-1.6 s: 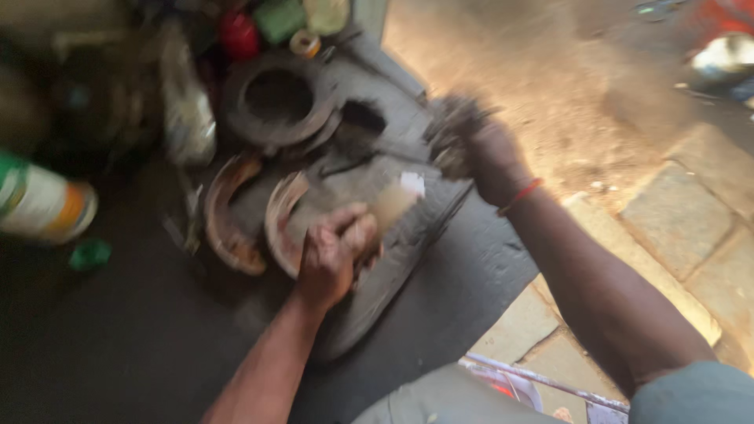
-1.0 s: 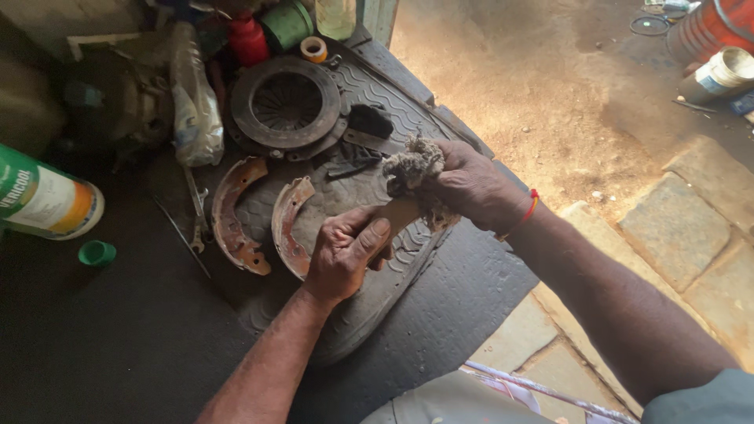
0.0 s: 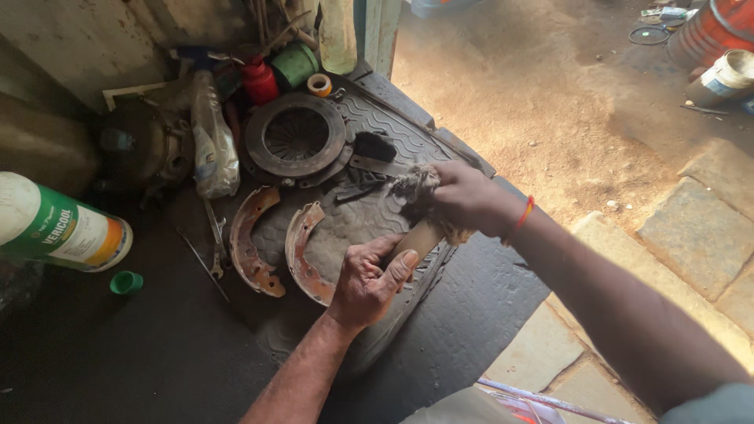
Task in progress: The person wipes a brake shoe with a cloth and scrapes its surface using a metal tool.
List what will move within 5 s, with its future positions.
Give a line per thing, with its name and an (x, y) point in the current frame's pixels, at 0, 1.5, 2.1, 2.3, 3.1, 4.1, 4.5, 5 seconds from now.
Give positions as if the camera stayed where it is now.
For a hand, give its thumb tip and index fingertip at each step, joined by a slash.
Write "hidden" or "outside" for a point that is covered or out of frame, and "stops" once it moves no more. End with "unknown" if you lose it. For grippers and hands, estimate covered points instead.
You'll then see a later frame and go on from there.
dirty grey rag: (419, 191) (467, 131) (388, 179) (377, 162) (389, 156) (425, 235) (402, 196) (395, 194)
curved rusty brake shoe: (418, 240) (374, 233) (375, 222) (383, 218) (389, 209) (371, 242) (378, 261) (377, 262)
left hand: (413, 255)/(422, 245) (393, 249)/(383, 244) (392, 235)/(385, 227) (392, 233)/(386, 226) (407, 224)/(395, 216) (348, 186)/(379, 196) (373, 188)/(381, 196) (373, 191)/(373, 195)
right hand: (419, 198)/(409, 191) (471, 91)/(449, 84) (376, 197)/(359, 176) (376, 163)/(376, 159) (396, 158)/(387, 143) (424, 230)/(417, 219) (411, 197)/(410, 188) (394, 221)/(384, 209)

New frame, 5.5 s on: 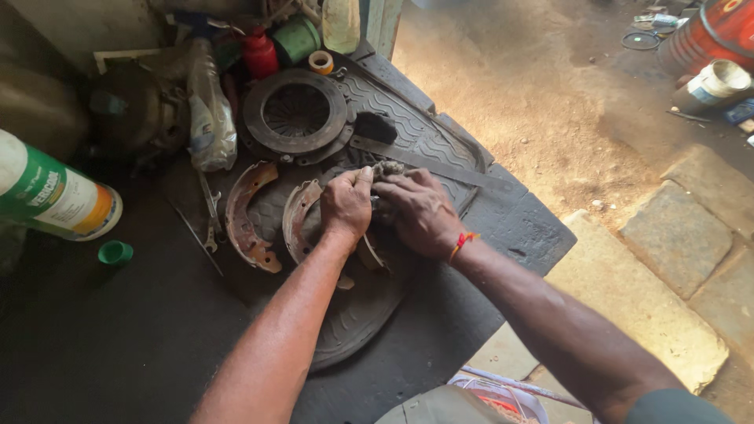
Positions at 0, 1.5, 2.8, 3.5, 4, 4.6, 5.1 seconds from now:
dirty grey rag: (389, 184) (376, 258) (370, 225) (389, 199) (367, 238) (398, 268) (466, 215)
curved rusty brake shoe: (366, 244) (360, 231) (369, 197) (361, 216) (367, 197) (356, 216) (357, 206)
left hand: (366, 167)/(367, 173) (362, 162)/(368, 178) (361, 162)/(370, 174) (357, 161)/(372, 168) (357, 161)/(371, 173) (358, 161)/(365, 170) (355, 159)/(363, 155)
right hand: (390, 211)/(370, 185) (395, 269)/(359, 246) (387, 258)/(355, 212) (398, 217)/(382, 185) (387, 252)/(350, 220) (410, 285)/(369, 261) (468, 214)/(460, 203)

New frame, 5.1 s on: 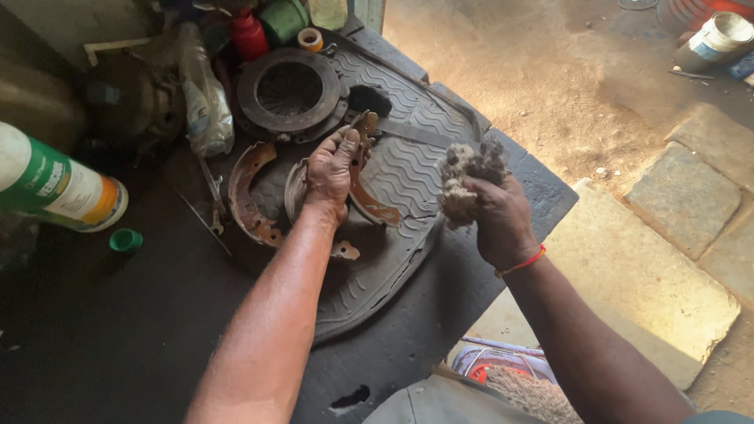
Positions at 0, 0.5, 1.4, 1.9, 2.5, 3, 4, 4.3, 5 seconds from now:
dirty grey rag: (468, 179) (369, 201) (476, 170) (470, 168) (467, 169) (460, 170) (449, 177) (449, 181) (436, 173)
curved rusty brake shoe: (359, 179) (361, 156) (363, 177) (369, 180) (379, 184) (367, 179) (365, 176) (366, 176) (369, 157)
left hand: (355, 132)/(363, 128) (352, 133)/(363, 132) (356, 129)/(368, 125) (366, 153)/(365, 131) (379, 177)/(377, 177) (369, 168)/(368, 166) (365, 205)/(351, 174) stops
right hand: (470, 178)/(461, 168) (367, 216)/(369, 207) (479, 170)/(470, 163) (472, 173)/(464, 178) (469, 174)/(460, 171) (464, 175)/(457, 166) (382, 204)/(381, 194) (374, 190)/(378, 186) (357, 188)/(365, 187)

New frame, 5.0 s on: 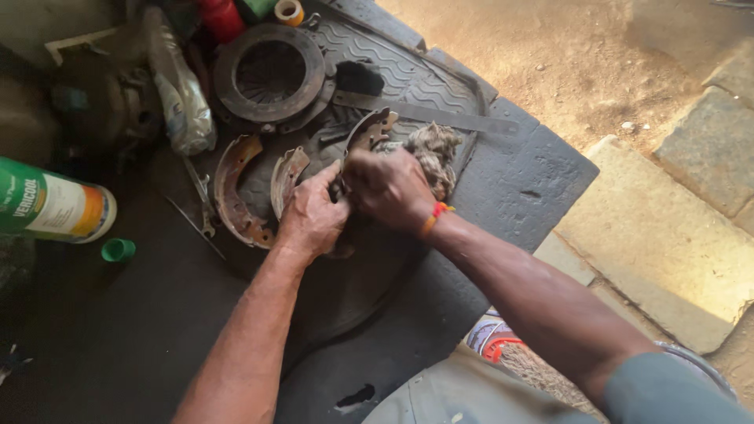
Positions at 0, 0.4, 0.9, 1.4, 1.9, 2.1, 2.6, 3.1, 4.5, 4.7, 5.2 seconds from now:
dirty grey rag: (432, 155) (429, 130) (449, 126) (450, 134) (356, 263) (328, 273) (422, 302) stops
curved rusty brake shoe: (357, 144) (353, 168) (353, 170) (353, 170) (353, 170) (353, 170) (352, 168) (412, 92) (407, 105) stops
curved rusty brake shoe: (282, 191) (282, 191) (282, 191) (282, 191) (291, 209) (286, 204) (295, 204) (306, 200) (362, 221) stops
long flat metal blade: (426, 114) (426, 114) (426, 114) (426, 114) (426, 114) (426, 114) (426, 114) (426, 114) (411, 143) (422, 149) (450, 180)
left hand: (356, 193)/(346, 164) (355, 196)/(335, 162) (344, 181)/(327, 155) (279, 170)/(271, 154) (341, 265)/(302, 199) (321, 263)/(312, 212) (325, 263)/(319, 213) (347, 248)/(328, 208) (419, 260)/(377, 219) (418, 261)/(376, 219) (413, 256)/(339, 188)
right hand: (347, 180)/(355, 177) (403, 117)/(401, 113) (431, 156)/(434, 120) (444, 147)/(442, 118) (365, 280)/(344, 265) (340, 343)/(324, 296) (353, 205)/(370, 145) (410, 132)/(428, 90) (447, 156)/(453, 110) (457, 166)/(459, 119) (450, 193)/(446, 142)

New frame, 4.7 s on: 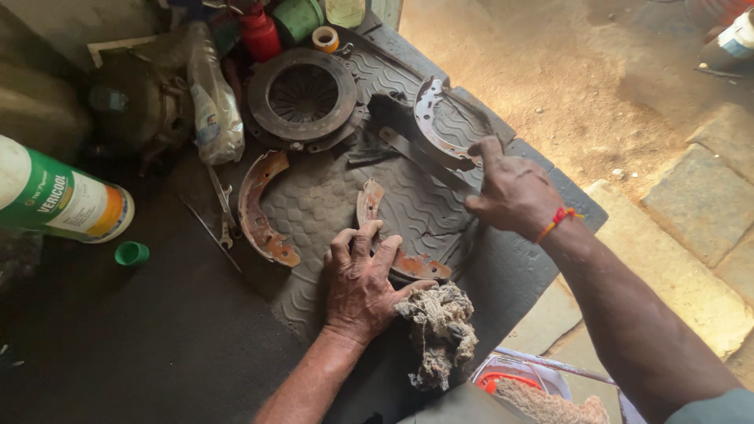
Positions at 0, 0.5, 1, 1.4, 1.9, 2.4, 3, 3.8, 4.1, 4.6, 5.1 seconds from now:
long flat metal blade: (454, 179) (485, 214) (474, 239) (468, 270) (454, 248) (464, 253) (483, 245) (528, 219) (527, 209) (510, 195) (504, 211)
left hand: (435, 286)/(395, 242) (430, 280)/(364, 208) (430, 275)/(350, 202) (425, 275)/(350, 205) (423, 277)/(349, 206) (405, 270)/(353, 205) (422, 276)/(351, 205) (419, 280)/(351, 210) (421, 277)/(350, 206) stops
right hand: (474, 196)/(478, 153) (466, 222)/(467, 173) (435, 210)/(414, 179) (395, 253)/(384, 209) (401, 211)/(384, 201) (394, 232)/(381, 191) (406, 217)/(379, 187) (397, 224)/(378, 202) (404, 201)/(381, 187) (404, 207)/(380, 185) (412, 208)/(383, 184)

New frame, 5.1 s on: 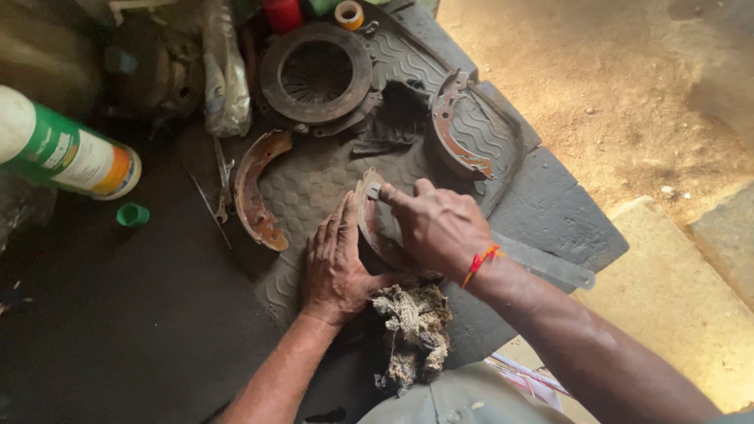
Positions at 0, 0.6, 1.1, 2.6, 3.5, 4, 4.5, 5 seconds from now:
curved rusty brake shoe: (372, 231) (371, 231) (373, 223) (368, 206) (369, 198) (368, 194) (372, 189) (378, 194)
long flat metal blade: (483, 237) (495, 252) (517, 252) (497, 232) (484, 186) (486, 190) (475, 173) (489, 176)
left hand: (412, 276)/(346, 190) (409, 276)/(348, 195) (407, 272)/(346, 193) (406, 243)/(346, 157) (398, 229)/(343, 143) (395, 224)/(345, 144) stops
right hand: (410, 205)/(384, 175) (387, 254)/(380, 212) (398, 252)/(381, 224) (375, 237)/(383, 208) (377, 177)/(367, 176) (385, 161)/(372, 155) (392, 156)/(375, 151) (393, 162)/(388, 165)

